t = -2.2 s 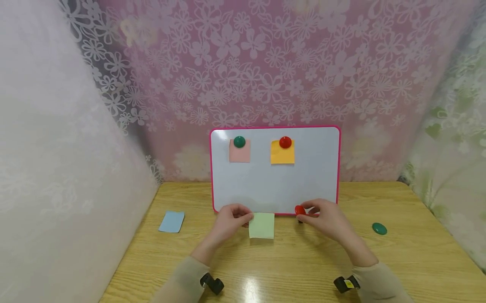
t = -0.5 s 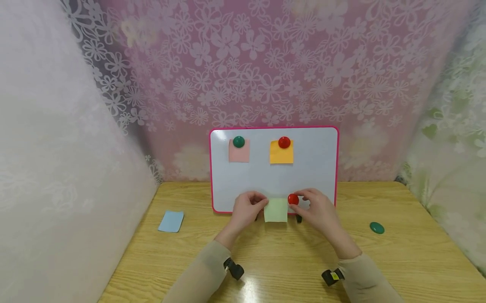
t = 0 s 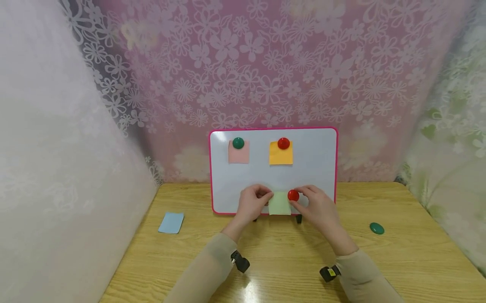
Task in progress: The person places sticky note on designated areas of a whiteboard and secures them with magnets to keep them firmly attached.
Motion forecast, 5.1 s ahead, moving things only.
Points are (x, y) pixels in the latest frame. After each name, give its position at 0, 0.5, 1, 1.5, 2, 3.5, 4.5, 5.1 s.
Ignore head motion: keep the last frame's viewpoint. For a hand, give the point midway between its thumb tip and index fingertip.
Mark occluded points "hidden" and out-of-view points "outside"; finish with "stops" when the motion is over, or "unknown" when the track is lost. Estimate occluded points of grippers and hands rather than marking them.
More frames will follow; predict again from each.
light green sticky note: (279, 204) (282, 198) (282, 194) stops
round red magnet: (293, 195) (293, 191) (291, 187) (289, 183) (286, 182) stops
left hand: (278, 193) (281, 189) (282, 184) (281, 182) (281, 182) (281, 182) (278, 184) (278, 188)
right hand: (298, 197) (298, 192) (296, 188) (293, 185) (291, 184) (289, 183) (288, 184) (289, 187)

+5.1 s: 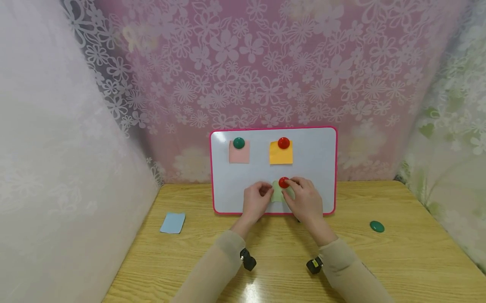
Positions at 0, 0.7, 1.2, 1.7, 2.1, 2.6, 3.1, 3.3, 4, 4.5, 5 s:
left hand: (278, 188) (279, 197) (281, 210) (285, 220) (284, 226) (279, 229) (262, 228) (252, 227) (207, 224) (186, 225) (173, 222)
right hand: (289, 187) (291, 192) (294, 197) (296, 203) (298, 206) (296, 215) (300, 219) (307, 219) (341, 221) (368, 221) (378, 223)

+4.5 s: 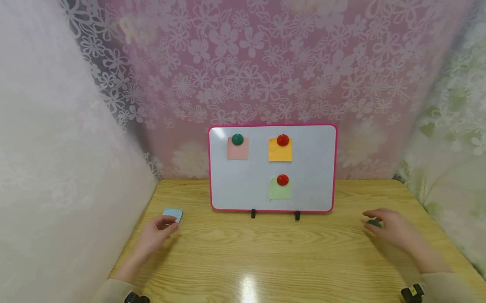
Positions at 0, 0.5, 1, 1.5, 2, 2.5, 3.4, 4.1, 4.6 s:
left hand: (183, 221) (171, 218) (169, 212) stops
right hand: (366, 220) (375, 222) (376, 222) stops

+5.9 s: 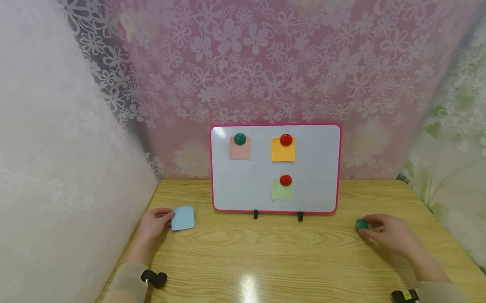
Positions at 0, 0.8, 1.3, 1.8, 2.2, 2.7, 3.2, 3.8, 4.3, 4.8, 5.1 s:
light blue sticky note: (183, 218) (195, 216) (201, 215) (211, 218) (218, 220) (232, 220) (250, 218) (254, 211) (251, 202) (246, 198) (245, 195)
round green magnet: (361, 224) (349, 223) (342, 221) (331, 219) (317, 218) (299, 216) (283, 215) (271, 207) (263, 202) (257, 200) (256, 195)
left hand: (179, 211) (191, 209) (197, 209) (207, 210) (215, 211) (229, 211) (245, 208) (251, 201) (247, 194) (243, 191) (242, 188)
right hand: (364, 224) (351, 224) (344, 222) (334, 219) (320, 218) (303, 218) (288, 217) (276, 209) (266, 204) (262, 202) (260, 197)

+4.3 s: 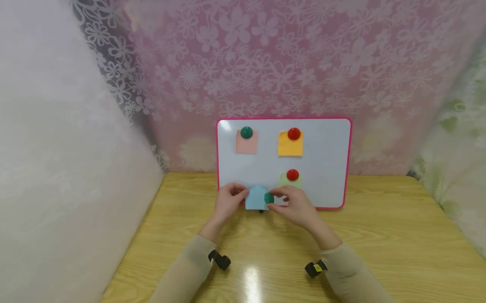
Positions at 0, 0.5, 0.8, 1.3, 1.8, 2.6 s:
light blue sticky note: (257, 198) (252, 193) (251, 191) (249, 189) (247, 188) (245, 187)
round green magnet: (269, 198) (263, 196) (262, 191) (259, 187) (254, 180) (250, 176)
left hand: (253, 190) (249, 186) (248, 184) (246, 181) stops
right hand: (273, 201) (268, 198) (266, 193) (264, 188) (260, 182) (256, 178)

